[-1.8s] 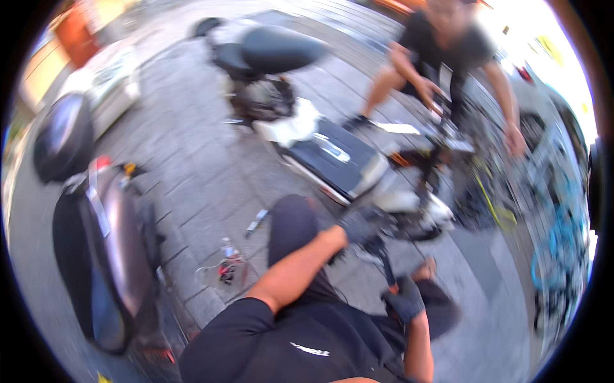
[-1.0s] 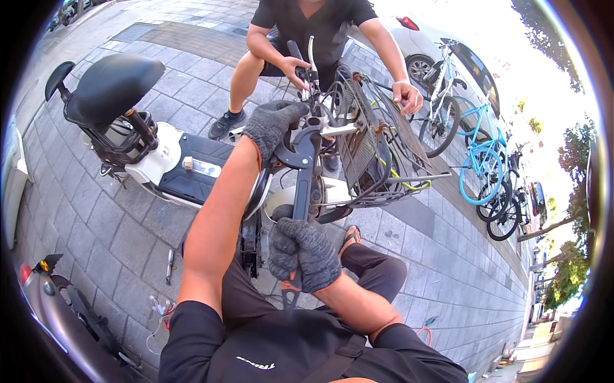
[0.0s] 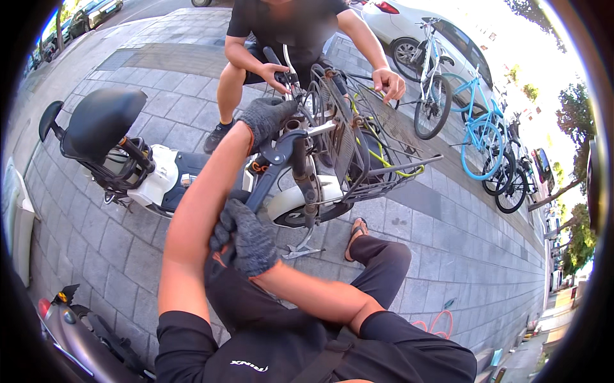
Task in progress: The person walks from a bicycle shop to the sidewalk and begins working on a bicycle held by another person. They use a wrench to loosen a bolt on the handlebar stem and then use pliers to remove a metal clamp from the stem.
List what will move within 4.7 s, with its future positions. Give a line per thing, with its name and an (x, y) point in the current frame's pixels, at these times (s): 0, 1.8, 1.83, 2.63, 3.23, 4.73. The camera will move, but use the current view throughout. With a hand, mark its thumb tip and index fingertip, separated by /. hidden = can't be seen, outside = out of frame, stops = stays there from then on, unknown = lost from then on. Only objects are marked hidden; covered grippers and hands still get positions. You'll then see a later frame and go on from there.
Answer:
large wrench with black and orange handle: (259, 193) (260, 202) (261, 203) (275, 215) (276, 206) (264, 214)
left hand: (286, 120)/(292, 114) (299, 131)/(292, 118) (299, 131)/(291, 117) (300, 137)/(290, 124) (139, 109)/(132, 85) (138, 106)/(134, 81)
right hand: (231, 203)/(229, 202) (232, 231)/(227, 242) (232, 232)/(229, 244) (250, 244)/(252, 256) (250, 243)/(253, 259) (272, 256)/(263, 264)

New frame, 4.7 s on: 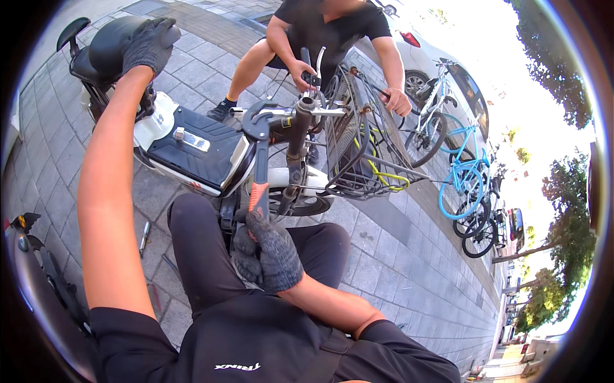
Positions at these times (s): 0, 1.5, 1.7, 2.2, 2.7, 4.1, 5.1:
large wrench with black and orange handle: (260, 172) (259, 152) (258, 147) (268, 147) (335, 167) (273, 165) (254, 154)
left hand: (166, 44)/(172, 19) (309, 97)/(300, 107) (311, 94)/(302, 107) (304, 93)/(299, 110) (296, 99)/(303, 110) (303, 89)/(304, 98) (308, 91)/(304, 96)
right hand: (257, 215)/(244, 223) (237, 143)/(233, 164) (237, 134)/(230, 153) (247, 141)/(243, 162) (341, 180)/(325, 177) (256, 181)/(252, 177) (228, 168)/(222, 167)

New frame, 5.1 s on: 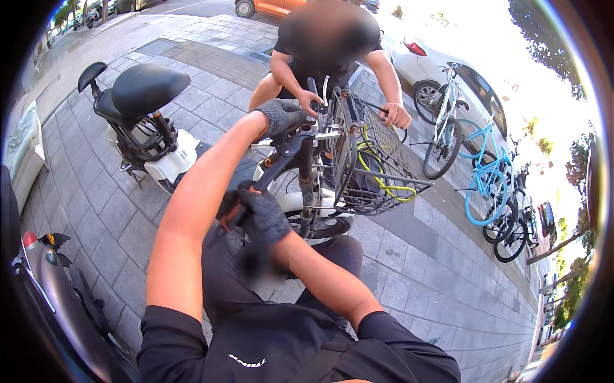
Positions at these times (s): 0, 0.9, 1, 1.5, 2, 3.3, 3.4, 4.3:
large wrench with black and orange handle: (264, 180) (279, 174) (278, 174) (272, 161) (301, 185) (271, 165) (288, 182) (322, 241)
left hand: (307, 119)/(306, 124) (314, 127)/(306, 126) (314, 130)/(308, 127) (311, 111)/(304, 109) (316, 127)/(309, 121) (316, 121)/(311, 116) (315, 123)/(306, 118) (279, 167)/(280, 167)
right hand: (242, 194)/(237, 193) (265, 174)/(260, 191) (262, 172)/(256, 187) (234, 167)/(229, 169) (305, 190)/(296, 196) (245, 170)/(236, 168) (279, 187)/(266, 185) (332, 271)/(332, 271)

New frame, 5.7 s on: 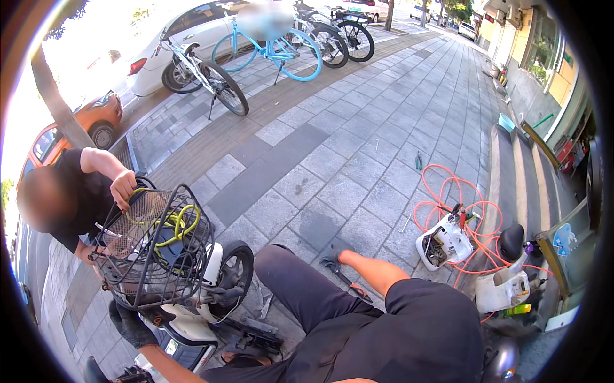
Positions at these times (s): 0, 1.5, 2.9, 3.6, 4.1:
left hand: (116, 305)/(113, 296) (118, 302)/(111, 297) (121, 309)/(114, 300) (129, 309)/(119, 298) (128, 304)/(116, 294)
right hand: (330, 253)/(331, 250) (225, 236)/(225, 232) (225, 248)/(228, 243) (236, 240)/(234, 233) (235, 235)/(229, 229)

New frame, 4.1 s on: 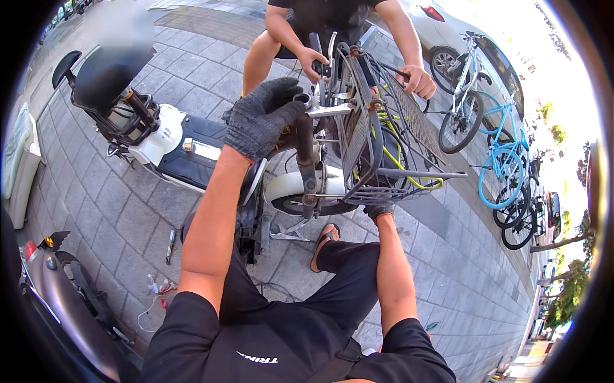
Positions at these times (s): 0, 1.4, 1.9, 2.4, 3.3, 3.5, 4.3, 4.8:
left hand: (290, 107)/(293, 85) (313, 107)/(308, 81) (323, 107)/(311, 84) (325, 107)/(307, 86) (326, 101)/(328, 77) (322, 103)/(325, 84) (331, 100)/(328, 90) (320, 104)/(327, 92)
right hand: (364, 195)/(366, 186) (363, 196)/(362, 194) (359, 196)/(359, 195) (359, 199)/(358, 195) (366, 196)/(367, 200) stops

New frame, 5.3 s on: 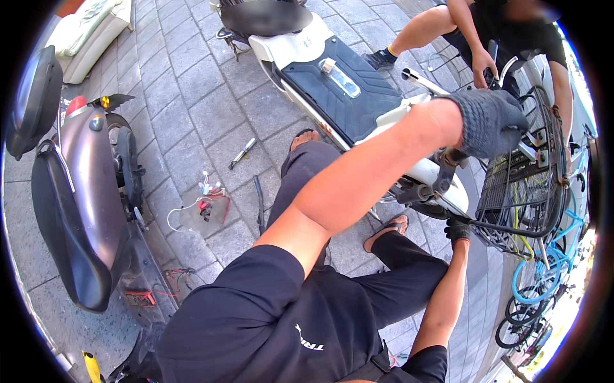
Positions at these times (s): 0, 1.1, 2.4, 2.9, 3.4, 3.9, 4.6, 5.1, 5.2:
black wire basket with yellow cable lock: (520, 182) (520, 182) (520, 182) (528, 182) (525, 175) (531, 171) (533, 169) (534, 166) (534, 163)
left hand: (511, 140)/(516, 128) (249, 180)/(244, 177) (490, 135)/(485, 94) (505, 87)/(497, 104) (525, 100)/(523, 117) (529, 84)/(528, 88) (517, 77)/(516, 85) (517, 93)/(525, 102) (515, 96)/(523, 101)
right hand: (451, 212)/(451, 216) (454, 211)/(453, 216) (472, 211)/(469, 209) (556, 255)/(557, 250) (518, 240)/(551, 218) (526, 222)/(536, 223) (550, 216)/(549, 215) (554, 214)/(552, 216) (556, 207)/(555, 203)

